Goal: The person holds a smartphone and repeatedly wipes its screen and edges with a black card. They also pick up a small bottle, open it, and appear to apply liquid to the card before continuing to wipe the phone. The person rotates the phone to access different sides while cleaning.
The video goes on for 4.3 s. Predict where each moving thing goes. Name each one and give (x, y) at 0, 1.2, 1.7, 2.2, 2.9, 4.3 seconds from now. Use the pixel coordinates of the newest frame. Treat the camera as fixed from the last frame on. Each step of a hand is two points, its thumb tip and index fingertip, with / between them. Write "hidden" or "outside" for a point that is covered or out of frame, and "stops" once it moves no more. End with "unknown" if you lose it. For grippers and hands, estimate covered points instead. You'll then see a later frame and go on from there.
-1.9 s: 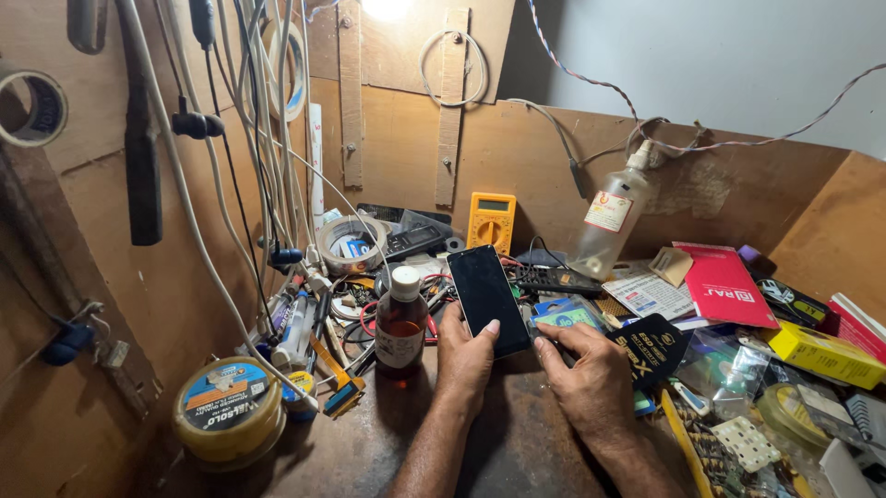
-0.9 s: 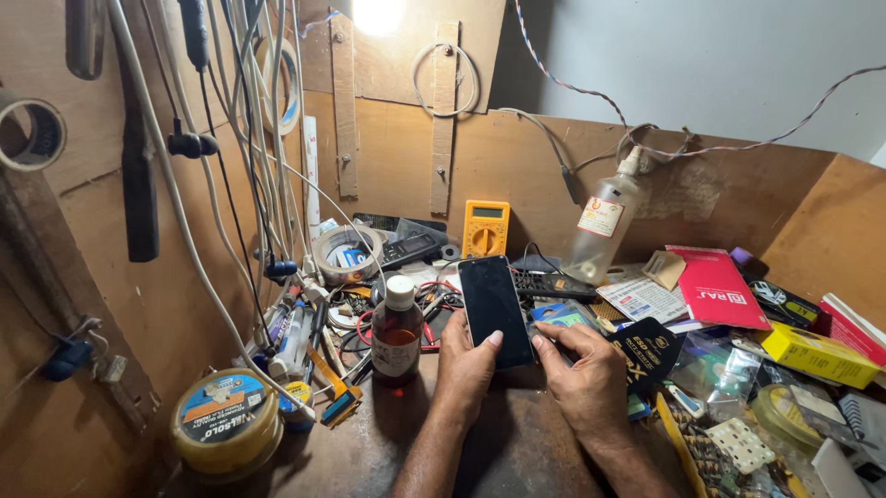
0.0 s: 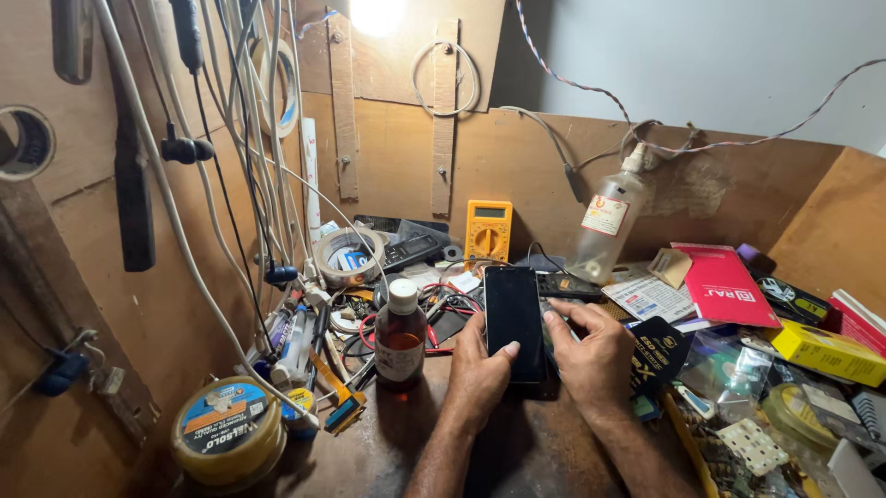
black smartphone: (514, 324) (521, 325) (522, 320) (482, 315) (482, 318) (490, 313)
thin metal blade: (559, 317) (555, 273) (566, 281) (555, 340) stops
left hand: (519, 345)/(511, 312) (526, 348)/(517, 313) (524, 344)/(514, 306) (490, 331)/(481, 308) stops
right hand: (549, 313)/(553, 299) (553, 277)/(559, 267) (567, 292)/(575, 281) (542, 336)/(547, 320) (539, 340)/(546, 325) (539, 342)/(543, 326)

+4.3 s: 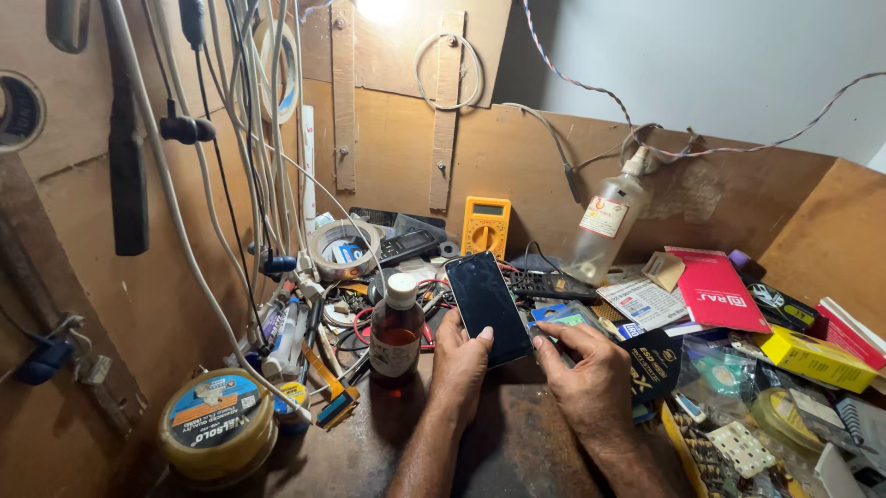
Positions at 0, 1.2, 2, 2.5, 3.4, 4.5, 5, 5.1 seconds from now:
right hand: (537, 338)/(542, 322) (538, 337)/(538, 328) (540, 336)/(540, 330) (539, 337)/(541, 329) (541, 340)/(541, 330) (543, 344)/(539, 340) (542, 338)/(544, 330) (543, 339)/(544, 330)

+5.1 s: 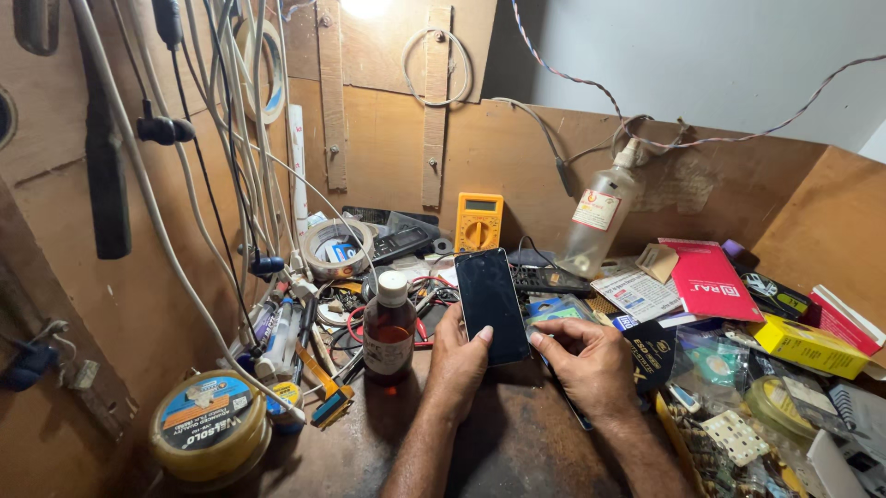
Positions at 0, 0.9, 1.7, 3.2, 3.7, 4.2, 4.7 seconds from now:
black smartphone: (491, 306) (494, 309) (495, 311) (476, 305) stops
black card with gold lettering: (647, 356) (647, 356) (647, 356) (624, 372) (624, 320) (598, 307) (629, 290)
right hand: (535, 336)/(536, 328) (534, 327)/(538, 317) (535, 320)/(539, 312) (617, 375)/(657, 388) (593, 370)/(677, 340) (607, 362)/(630, 368) (589, 318)/(577, 314)

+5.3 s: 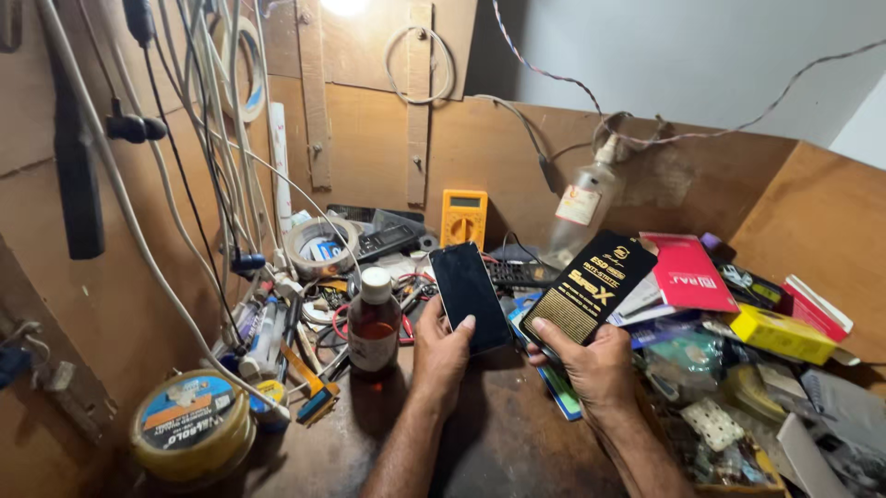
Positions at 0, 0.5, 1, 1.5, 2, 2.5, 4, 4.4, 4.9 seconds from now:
black card with gold lettering: (588, 293) (580, 285) (571, 289) (568, 290) (567, 291) (561, 296) (555, 278) (553, 286) (560, 282)
right hand: (540, 323)/(539, 321) (531, 331)/(534, 333) (528, 332)/(530, 333) (525, 333)/(528, 337) (525, 332)/(529, 332) (523, 334)/(525, 335) (556, 334)/(551, 331) (586, 319)/(595, 316) (531, 327)/(534, 327)

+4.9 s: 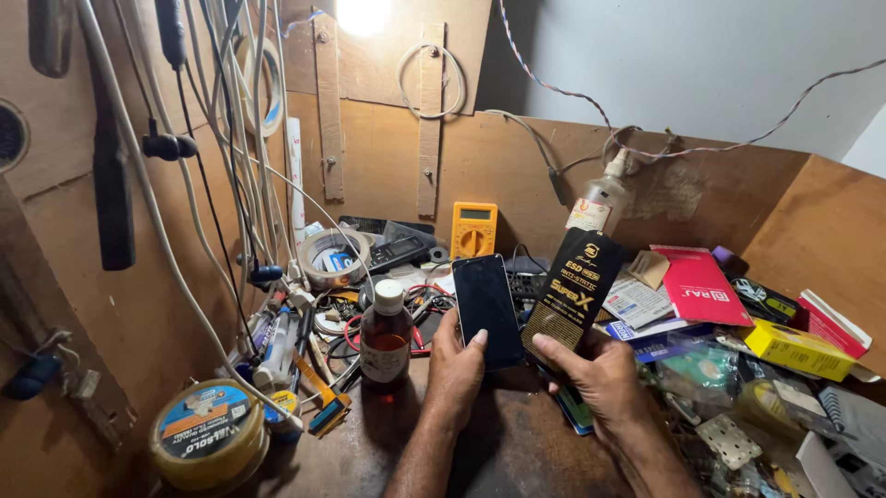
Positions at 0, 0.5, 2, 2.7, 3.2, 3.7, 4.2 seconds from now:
black smartphone: (487, 311) (490, 315) (496, 317) (498, 319) (496, 317) (497, 325) (500, 328)

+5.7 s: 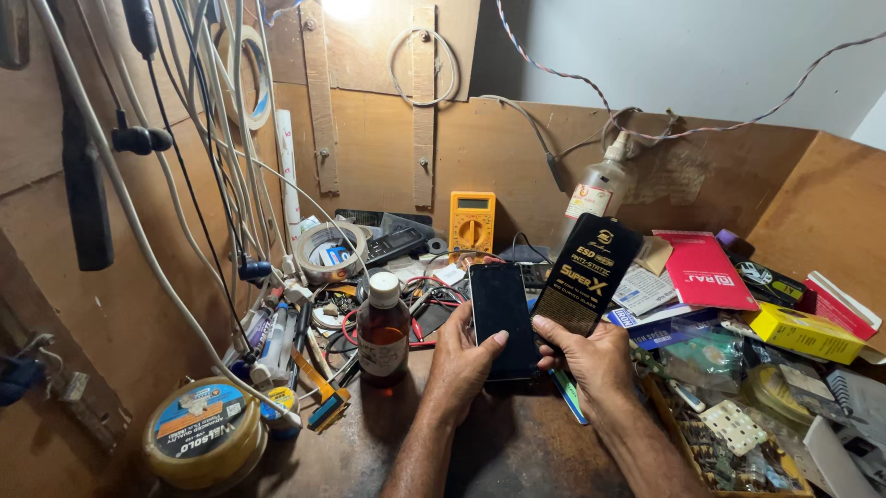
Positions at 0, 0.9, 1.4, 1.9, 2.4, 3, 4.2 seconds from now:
black card with gold lettering: (586, 281) (570, 275) (570, 275) (569, 274) (571, 274) (567, 273) (552, 292)
left hand: (505, 335)/(495, 298) (498, 331)/(483, 288) (500, 335)/(484, 291) (502, 336)/(490, 294) (503, 337)/(492, 295) (504, 334)/(491, 294) (452, 337)/(465, 312)
right hand: (538, 321)/(546, 322) (527, 319)/(535, 318) (529, 320)/(535, 318) (532, 320)/(537, 322) (534, 320)/(539, 320) (533, 312)/(534, 314) (373, 375)/(412, 302)

